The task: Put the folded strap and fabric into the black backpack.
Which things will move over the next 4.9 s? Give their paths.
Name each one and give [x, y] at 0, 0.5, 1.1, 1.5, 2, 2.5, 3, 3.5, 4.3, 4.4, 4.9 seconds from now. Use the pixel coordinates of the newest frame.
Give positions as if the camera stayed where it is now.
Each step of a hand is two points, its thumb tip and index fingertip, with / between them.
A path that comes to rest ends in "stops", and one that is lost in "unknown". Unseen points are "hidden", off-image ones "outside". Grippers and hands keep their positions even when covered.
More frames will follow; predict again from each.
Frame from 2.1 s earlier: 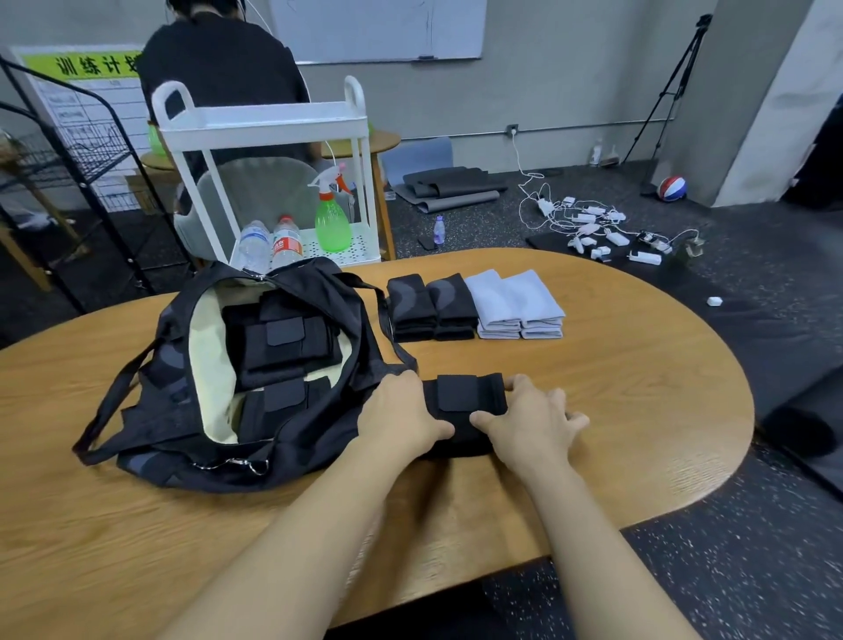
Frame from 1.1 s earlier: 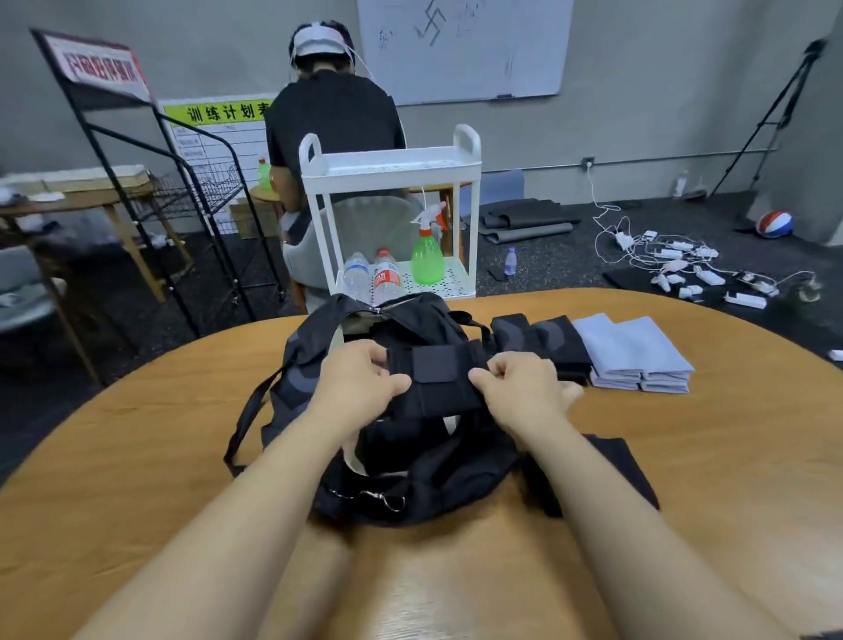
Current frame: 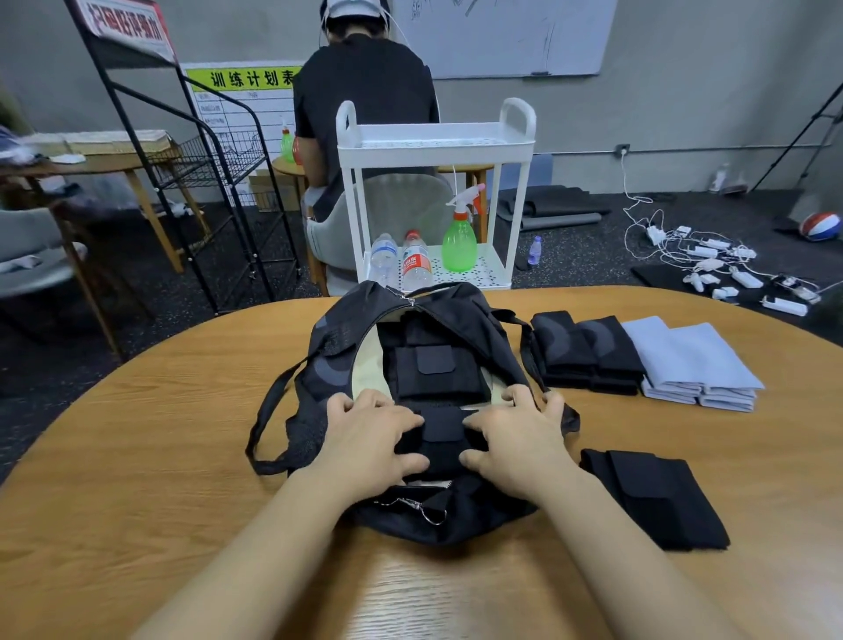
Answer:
folded black velcro strap: [653, 492] [653, 492] [643, 492] [640, 491] [656, 469] [480, 379] [440, 422] [441, 424] [438, 426] [442, 423] [430, 420]
left hand: [434, 450]/[427, 404] [440, 429]/[431, 385] [640, 491]/[606, 422] [634, 499]/[604, 414] [636, 479]/[619, 399] [459, 393]/[439, 326] [408, 422]/[408, 382] [409, 424]/[408, 400] [410, 427]/[407, 439] [420, 418]/[417, 425] [576, 442]/[579, 426]
right hand: [457, 441]/[464, 422] [481, 431]/[478, 426] [665, 504]/[679, 452] [659, 497]/[686, 439] [686, 483]/[694, 433] [517, 375]/[507, 339] [471, 409]/[457, 385] [469, 414]/[462, 389] [468, 434]/[458, 426] [475, 426]/[462, 417] [658, 462]/[643, 441]

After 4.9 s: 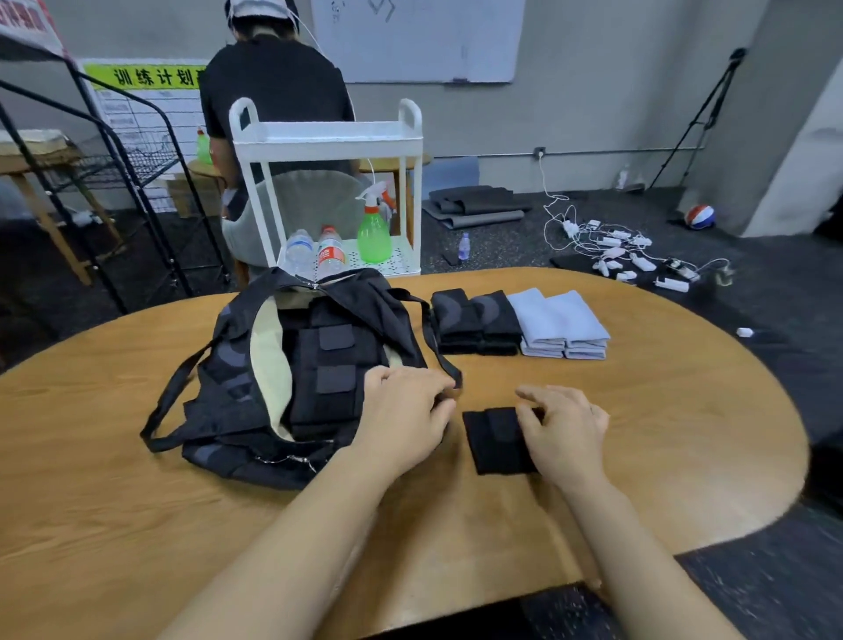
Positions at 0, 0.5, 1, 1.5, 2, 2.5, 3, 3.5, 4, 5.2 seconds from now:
black backpack with cream lining: [306, 379] [306, 379] [306, 379] [306, 379] [306, 379] [306, 379] [306, 379] [315, 383] [325, 367] [321, 366]
folded black velcro strap: [506, 439] [520, 437] [530, 431] [415, 362] [339, 384] [333, 391] [334, 382] stops
left hand: [447, 387]/[453, 376] [513, 441]/[485, 416] [511, 430]/[496, 376] [393, 358]/[384, 325] [314, 372]/[315, 344] [319, 388]/[327, 351] [305, 349]/[296, 315] [285, 359]/[282, 300] [294, 322]/[302, 297] [307, 317]/[325, 279]
right hand: [520, 401]/[511, 386] [534, 427]/[551, 412] [555, 416]/[566, 411] [453, 358]/[468, 361] [369, 378]/[388, 382] [337, 390]/[342, 352] [337, 350]/[336, 320] [314, 394]/[310, 352] [316, 386]/[311, 343] [312, 353]/[332, 359]

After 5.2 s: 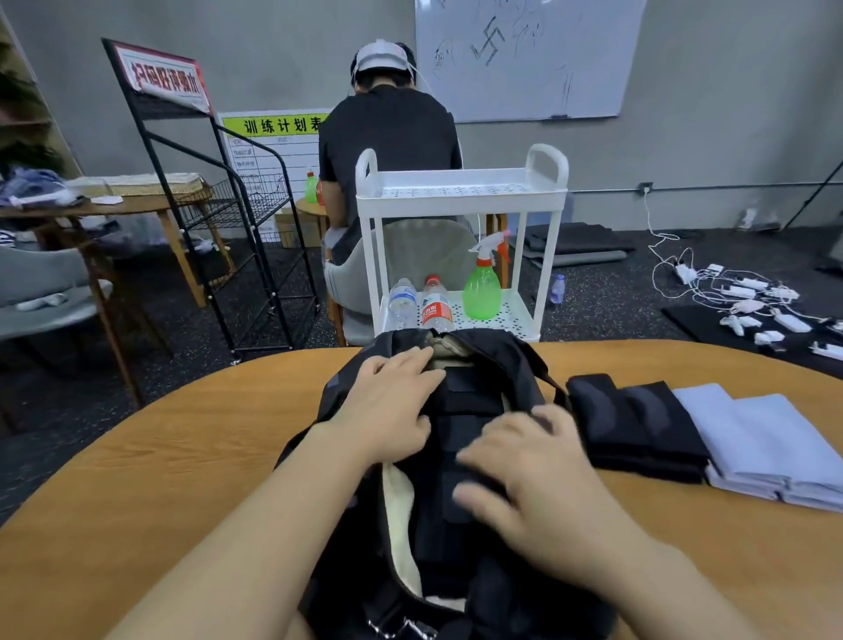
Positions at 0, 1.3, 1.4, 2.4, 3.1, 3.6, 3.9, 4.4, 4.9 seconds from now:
black backpack with cream lining: [448, 495] [450, 515] [451, 513] [455, 483] [435, 486] stops
folded black fabric with gray arc: [606, 413] [606, 413] [606, 413] [606, 413] [606, 413] [606, 413] [606, 413] [600, 435] [609, 469]
folded black fabric with gray arc: [616, 458] [616, 458] [616, 458] [616, 458] [616, 458] [616, 458] [616, 458] [591, 465] [606, 497]
left hand: [425, 413]/[447, 363] [382, 493]/[382, 429] [375, 476]/[390, 415] [385, 434]/[410, 361] [460, 463]/[452, 421] [510, 438]/[490, 396] [617, 426]/[604, 394] [606, 397]/[631, 368] [603, 430]/[615, 404]
right hand: [451, 498]/[466, 494] [496, 613]/[529, 624] [491, 612]/[526, 620] [509, 384]/[510, 329] [472, 454]/[479, 409] [549, 435]/[541, 404] [645, 469]/[643, 419] [634, 450]/[628, 410] [660, 478]/[635, 432]

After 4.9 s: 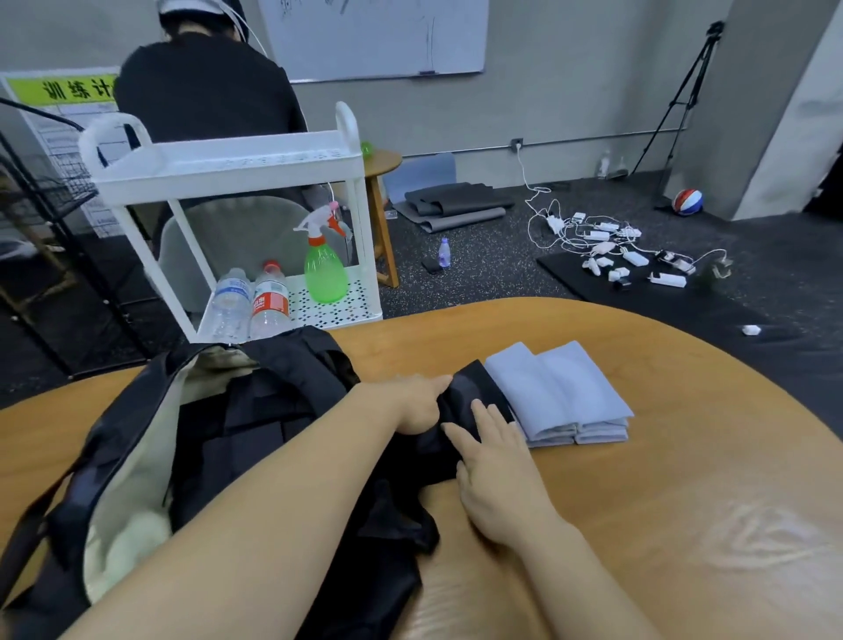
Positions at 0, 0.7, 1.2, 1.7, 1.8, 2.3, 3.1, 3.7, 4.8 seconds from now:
folded black fabric with gray arc: [428, 446] [496, 552] [535, 584] [535, 563] [536, 564] [519, 607] [522, 618] outside [137, 582]
folded black fabric with gray arc: [432, 472] [499, 582] [534, 627] [527, 609] [535, 611] [536, 638] stops
folded black fabric with gray arc: [472, 399] [517, 474] [542, 506] [532, 487] [519, 483] [484, 521] [491, 538] stops
folded black fabric with gray arc: hidden [556, 487] [586, 545] hidden hidden hidden hidden hidden [510, 556]
left hand: [421, 408]/[440, 375] [464, 500]/[454, 462] [474, 496]/[454, 459] [490, 521]/[491, 460] [490, 528]/[480, 460] [485, 610]/[454, 525] [485, 609]/[471, 598] [501, 621]/[467, 599] [124, 524]/[75, 492]
right hand: [463, 450]/[444, 405] [568, 542]/[496, 507] [613, 527]/[586, 477] [562, 552]/[572, 485] [566, 546]/[558, 477] [546, 553]/[544, 489] [554, 563]/[580, 528] [561, 587]/[583, 589] [259, 483]/[263, 484]

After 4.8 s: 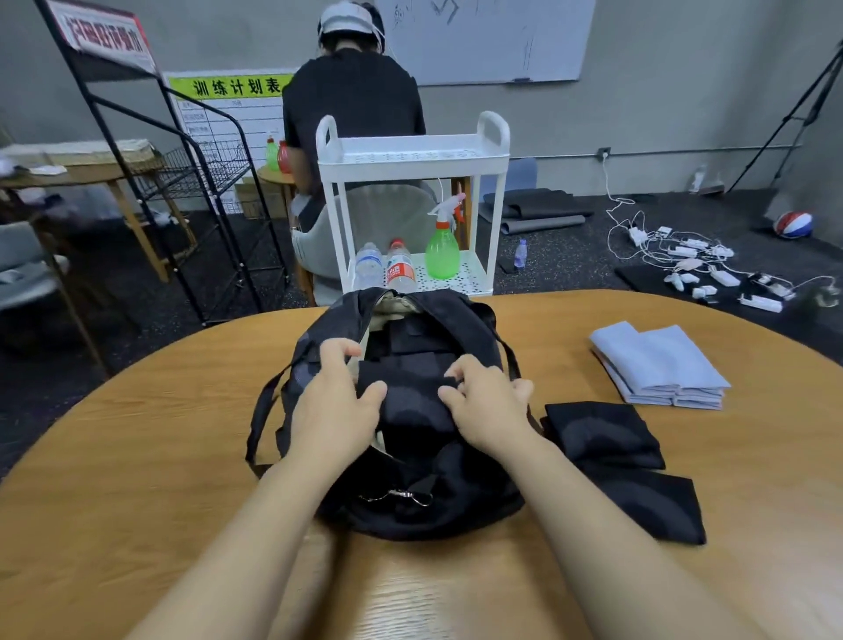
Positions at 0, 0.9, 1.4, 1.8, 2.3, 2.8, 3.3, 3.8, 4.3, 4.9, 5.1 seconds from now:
folded black fabric with gray arc: [411, 400] [435, 429] [431, 438] [441, 440] stops
folded black fabric with gray arc: [645, 504] [645, 504] [645, 504] [645, 504] [639, 503] [637, 506] [658, 522] [496, 416] [425, 385] [428, 402] [427, 403]
left hand: [382, 377]/[359, 351] [421, 422]/[418, 396] [405, 442]/[430, 404] [471, 410]/[481, 384] [605, 477]/[588, 461] [603, 492]/[580, 464] [630, 512]/[622, 465] [460, 391]/[450, 367] [394, 372]/[395, 366] [429, 427]/[417, 372] [427, 424]/[415, 373]
right hand: [448, 375]/[450, 377] [460, 435]/[454, 429] [447, 434]/[455, 445] [510, 425]/[497, 412] [668, 484]/[689, 478] [659, 486]/[679, 487] [677, 506]/[706, 519] [525, 396]/[555, 391] [454, 363]/[471, 354] [444, 399]/[442, 399] [442, 409]/[446, 407]

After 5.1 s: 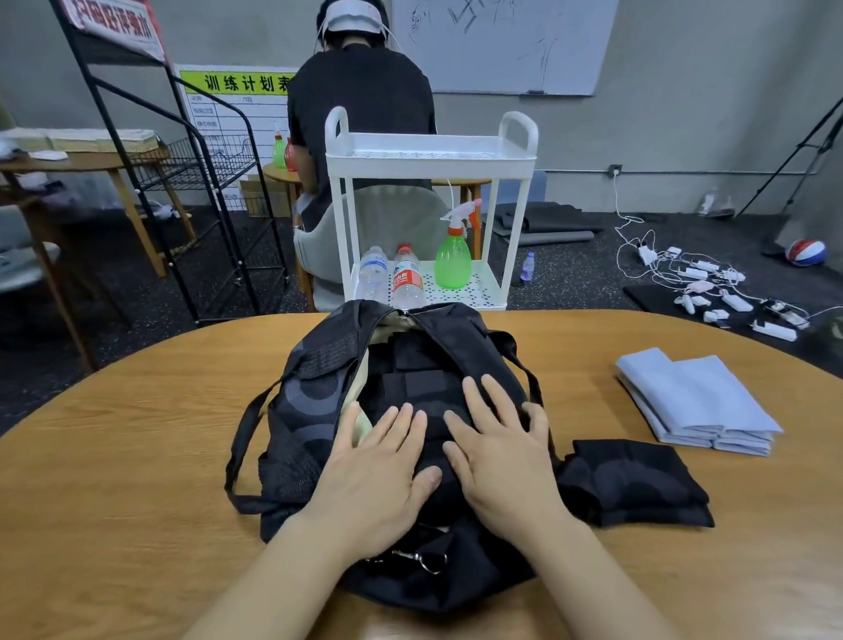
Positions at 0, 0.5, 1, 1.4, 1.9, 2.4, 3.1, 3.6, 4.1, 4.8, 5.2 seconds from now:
black backpack with cream lining: [408, 453] [408, 453] [408, 453] [408, 453] [408, 453] [408, 453] [408, 453] [408, 453] [408, 453] [412, 443] [416, 436]
folded black fabric with gray arc: [635, 476] [635, 476] [635, 476] [649, 479] [644, 478] [649, 475] [568, 406] [427, 357] [431, 378] [440, 373] [443, 368]
left hand: [440, 468]/[424, 398] [438, 439]/[426, 376] [596, 437]/[589, 423] [610, 456]/[586, 459] [612, 456]/[597, 460] [619, 445]/[603, 445] [525, 380]/[524, 359] [390, 328]/[383, 304] [399, 352]/[405, 346] [453, 399]/[441, 356] [456, 403]/[448, 361]
right hand: [454, 444]/[457, 439] [471, 420]/[459, 396] [699, 469]/[690, 452] [664, 463]/[687, 466] [651, 469]/[682, 474] [661, 472]/[694, 469] [591, 402]/[633, 415] [459, 337]/[478, 339] [452, 362]/[473, 353] [483, 380]/[490, 321] [505, 318]/[495, 301]

